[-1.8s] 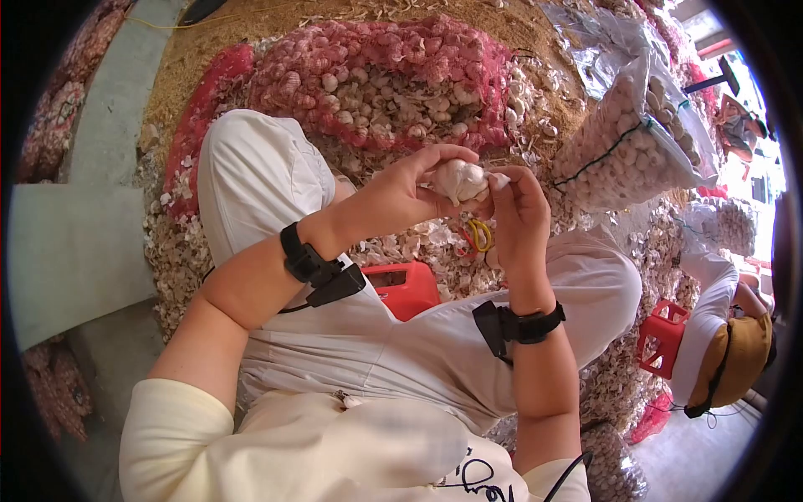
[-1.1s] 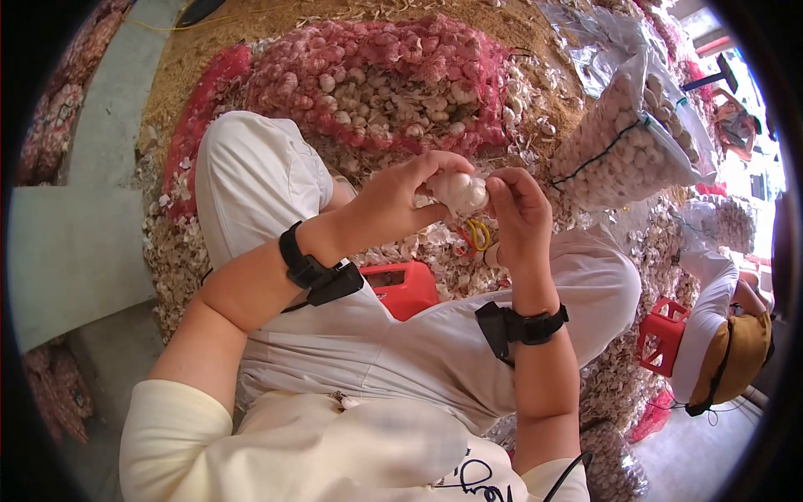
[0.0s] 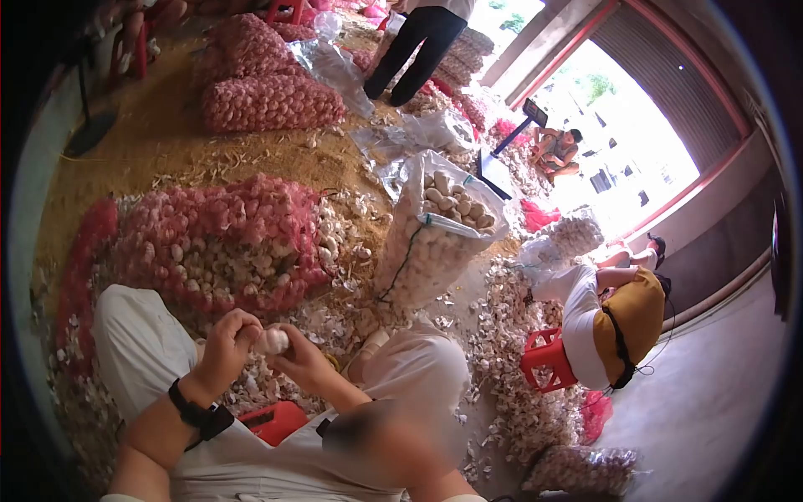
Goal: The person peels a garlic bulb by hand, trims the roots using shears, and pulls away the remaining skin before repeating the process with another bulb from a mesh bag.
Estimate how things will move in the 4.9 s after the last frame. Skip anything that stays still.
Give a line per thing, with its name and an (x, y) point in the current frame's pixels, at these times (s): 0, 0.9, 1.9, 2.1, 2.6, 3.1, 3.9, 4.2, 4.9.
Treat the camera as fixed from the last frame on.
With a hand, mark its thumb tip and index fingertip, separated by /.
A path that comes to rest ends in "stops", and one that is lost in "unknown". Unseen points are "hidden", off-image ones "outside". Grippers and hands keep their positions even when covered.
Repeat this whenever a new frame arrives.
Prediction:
left hand: (255, 326)/(256, 327) (272, 349)/(268, 320) (257, 336)/(262, 317) (254, 326)/(255, 323) (269, 348)/(263, 316) (262, 337)/(260, 320) (261, 338)/(254, 327) (241, 318)/(246, 318) (268, 342)/(271, 324)
right hand: (266, 357)/(267, 329) (272, 347)/(275, 314) (272, 347)/(275, 317) (271, 354)/(268, 324) (280, 348)/(275, 317) (271, 351)/(274, 320) (276, 350)/(267, 321) (278, 346)/(269, 318) (274, 335)/(268, 310)

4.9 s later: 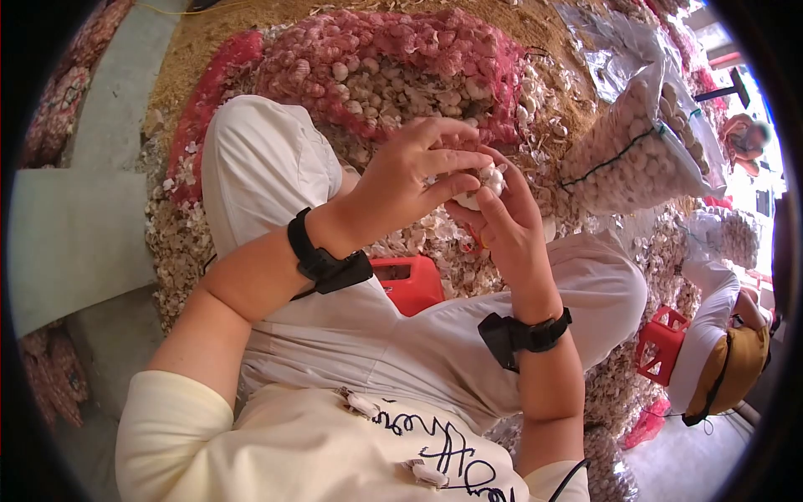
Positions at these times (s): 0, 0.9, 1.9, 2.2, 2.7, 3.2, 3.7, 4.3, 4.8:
white garlic bulb: (481, 183) (479, 184) (480, 184) (481, 183) (472, 199) (552, 190) hidden hidden hidden
left hand: (475, 190)/(489, 167) (476, 187)/(472, 177) (466, 183)/(471, 166) (463, 183)/(470, 171) (469, 194)/(481, 182) (455, 166)/(453, 160) (447, 184)/(443, 183) (432, 174)/(431, 171) (424, 119)/(417, 117)
right hand: (488, 184)/(481, 148) (462, 203)/(477, 154) (462, 201)/(483, 156) (460, 202)/(480, 155) (455, 211)/(473, 162) (572, 168)/(553, 167) (667, 152)/(646, 140) (600, 169)/(591, 152) (488, 206)/(496, 196)

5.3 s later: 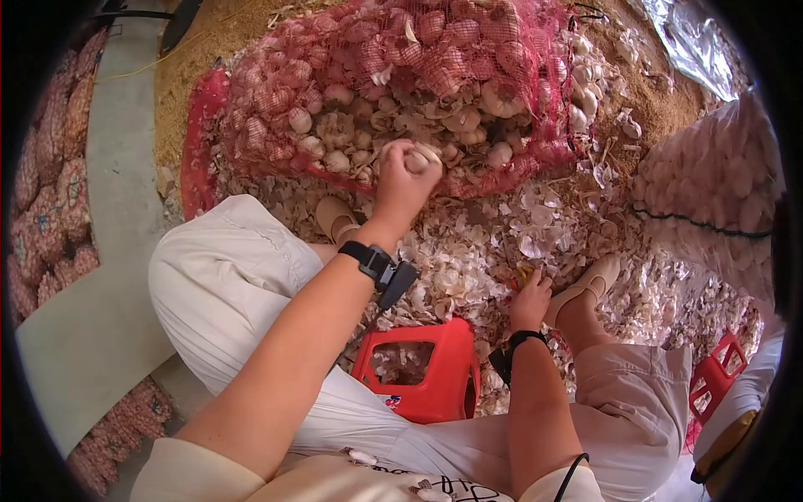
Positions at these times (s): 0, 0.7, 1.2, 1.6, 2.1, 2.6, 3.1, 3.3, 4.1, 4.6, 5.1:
garlic bulb with brownish skin: (419, 161) (430, 236) (426, 242) (443, 246) (420, 359) (378, 402) (389, 374) (372, 374) (412, 414) (408, 378) (355, 389)
shears with red and yellow handles: (521, 279) (510, 277) (506, 276) (503, 276) (526, 347) (477, 397) (497, 400) (472, 418) (465, 422) (516, 424) (444, 430)
left hand: (437, 164)/(417, 147) (455, 290)/(441, 197) (429, 270)/(425, 203) (447, 255)/(451, 209) (402, 381)/(438, 326) (356, 413)/(401, 385) (373, 374)/(418, 352) (342, 366)/(401, 362) (414, 445)/(429, 417) (420, 394)/(432, 378) (310, 372)/(384, 388)
right hand: (526, 291)/(541, 268) (513, 287)/(530, 267) (512, 285)/(520, 272) (504, 289)/(518, 268) (521, 370)/(535, 322) (450, 421)/(477, 372) (494, 408)/(500, 400) (474, 419)/(474, 420) (463, 423)/(457, 415) (498, 416)/(521, 416) (461, 431)/(433, 435)

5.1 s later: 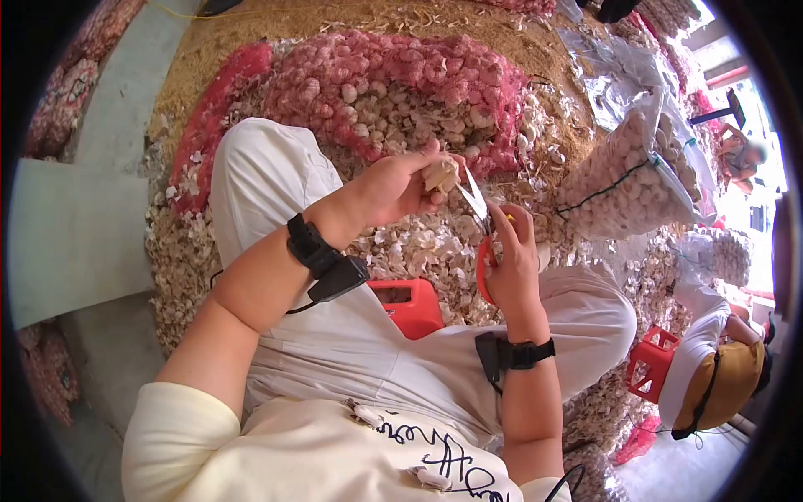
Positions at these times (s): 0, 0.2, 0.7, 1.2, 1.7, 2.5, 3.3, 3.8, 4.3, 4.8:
garlic bulb with brownish skin: (439, 174) (443, 175) (443, 176) (451, 168) (455, 170) (459, 185) (452, 182) (461, 195) (473, 211) (480, 209)
shears with red and yellow handles: (486, 228) (482, 227) (483, 229) (487, 227) (485, 232) (486, 246) (480, 249) (507, 212) stops
left hand: (431, 139)/(464, 164) (433, 140)/(459, 169) (431, 142)/(461, 178) (437, 145)/(462, 168) (442, 152)/(463, 169) (469, 187)/(472, 172) (452, 161)/(469, 170) (468, 207)/(474, 174) (472, 237)/(488, 184) (480, 235)/(486, 191)
right hand: (490, 249)/(491, 201) (491, 249)/(489, 202) (489, 251)/(492, 202) (494, 248)/(497, 202) (491, 245)/(493, 204) (469, 247)/(478, 215) (475, 254)/(489, 236) (483, 222)/(490, 192) (490, 224)/(492, 216) (485, 227)/(475, 197)

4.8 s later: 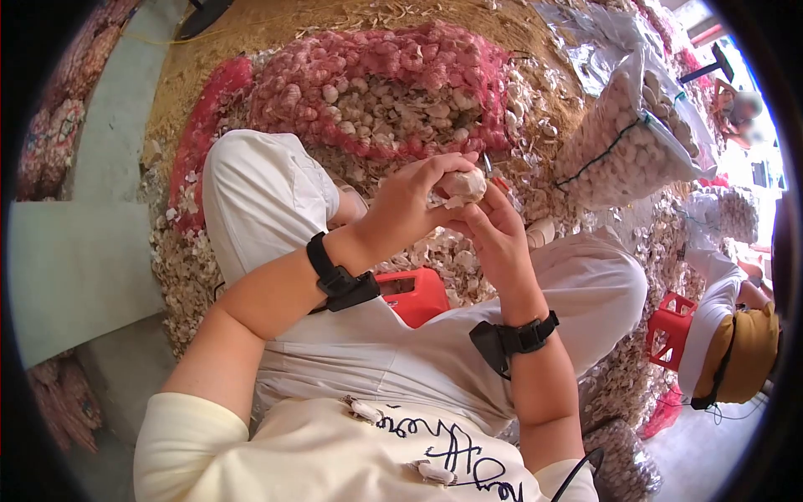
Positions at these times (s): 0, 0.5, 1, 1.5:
garlic bulb with brownish skin: (463, 186) (446, 206) (454, 204) (467, 193)
left hand: (467, 212)/(466, 166) (467, 205)/(467, 179) (453, 178)/(475, 174) (466, 205)/(467, 164)
right hand: (470, 202)/(458, 174) (460, 212)/(458, 181) (463, 213)/(460, 180) (489, 199)/(483, 189)

